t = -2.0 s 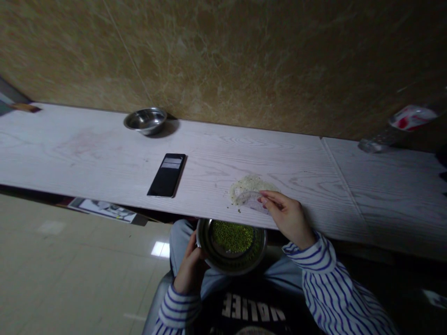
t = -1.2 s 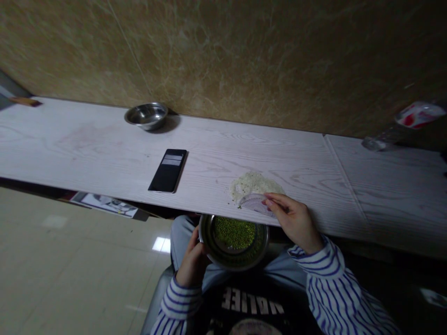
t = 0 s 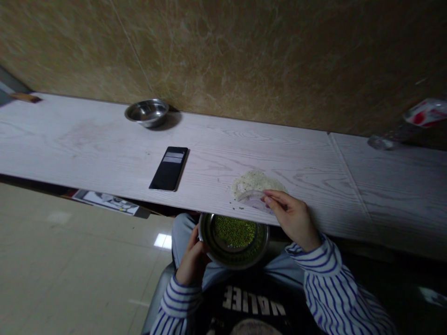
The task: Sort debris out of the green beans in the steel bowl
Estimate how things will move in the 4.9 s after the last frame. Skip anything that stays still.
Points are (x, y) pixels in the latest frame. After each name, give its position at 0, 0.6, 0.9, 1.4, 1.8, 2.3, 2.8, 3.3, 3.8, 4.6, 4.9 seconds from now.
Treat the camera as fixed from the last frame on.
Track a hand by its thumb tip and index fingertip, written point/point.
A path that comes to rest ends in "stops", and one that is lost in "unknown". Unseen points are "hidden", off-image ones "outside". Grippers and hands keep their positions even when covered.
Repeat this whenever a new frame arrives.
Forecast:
steel bowl of green beans: (234, 239) (234, 240) (232, 239) (234, 242) (234, 243) (224, 246) (188, 272) (99, 212) (89, 160) (105, 158) (106, 158)
clear plastic scraper: (254, 199) (249, 197) (247, 198) (253, 200) (246, 205) (235, 212) (223, 208) (216, 182) (206, 168) (204, 165) (203, 165)
left hand: (210, 244)/(208, 221) (209, 245)/(208, 221) (207, 246)/(206, 222) (210, 247)/(207, 223) (210, 247)/(207, 224) (198, 256)/(197, 230) (144, 280)/(155, 250) (66, 241)/(72, 221) (69, 178)/(65, 177) (83, 175)/(79, 173) (130, 178)/(136, 177)
right hand: (266, 198)/(261, 193) (261, 196)/(255, 190) (259, 197)/(253, 191) (266, 200)/(260, 193) (259, 206)/(254, 199) (248, 211)/(243, 204) (236, 207)/(234, 196) (223, 183)/(221, 175) (213, 169)/(213, 163) (181, 167)/(188, 170) (179, 167)/(185, 169)

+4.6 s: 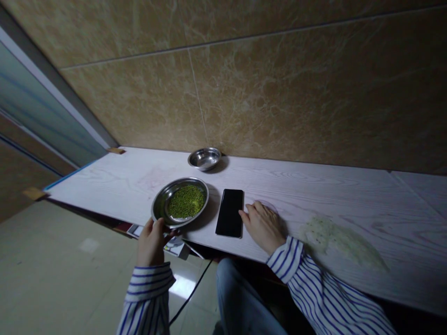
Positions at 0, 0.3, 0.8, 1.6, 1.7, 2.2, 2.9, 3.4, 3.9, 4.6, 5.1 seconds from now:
left hand: (164, 219)/(161, 217) (206, 225)/(207, 222) (224, 217)/(225, 208) (217, 215)/(217, 208) (217, 215)/(217, 208) (217, 216)/(217, 208) stops
right hand: (243, 212)/(247, 214) (241, 212)/(243, 212) (242, 209)/(240, 211) (243, 209)/(240, 213) (244, 209)/(240, 213) (248, 213)/(239, 209) (246, 217)/(236, 214) (246, 221)/(234, 218) (245, 228)/(231, 226) (250, 221)/(236, 217) (251, 220)/(238, 213)

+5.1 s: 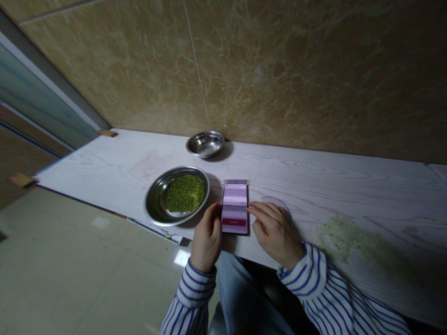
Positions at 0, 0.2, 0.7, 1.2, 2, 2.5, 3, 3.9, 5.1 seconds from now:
left hand: (218, 216)/(220, 204) (218, 215)/(221, 203) (218, 216)/(220, 203) (218, 216)/(220, 204) (218, 216)/(221, 204) (218, 216)/(220, 204) (218, 217)/(220, 204) (219, 215)/(220, 203) (155, 208)/(157, 206)
right hand: (258, 219)/(244, 210) (259, 216)/(245, 206) (246, 202)/(238, 194) (247, 204)/(237, 193) (258, 212)/(246, 199) (259, 211)/(248, 199) (258, 215)/(244, 205) (259, 212)/(244, 204) (212, 179)/(211, 185)

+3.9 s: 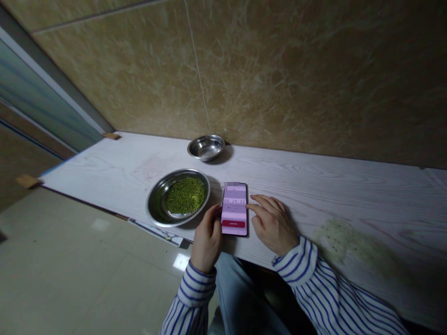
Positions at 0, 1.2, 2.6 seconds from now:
steel bowl of green beans: (178, 198) (179, 197) (172, 246)
left hand: (219, 217)/(220, 205) (156, 209)/(159, 208) (135, 255)/(146, 232)
right hand: (258, 214)/(243, 206) (212, 181)/(212, 188) (276, 215)/(278, 205)

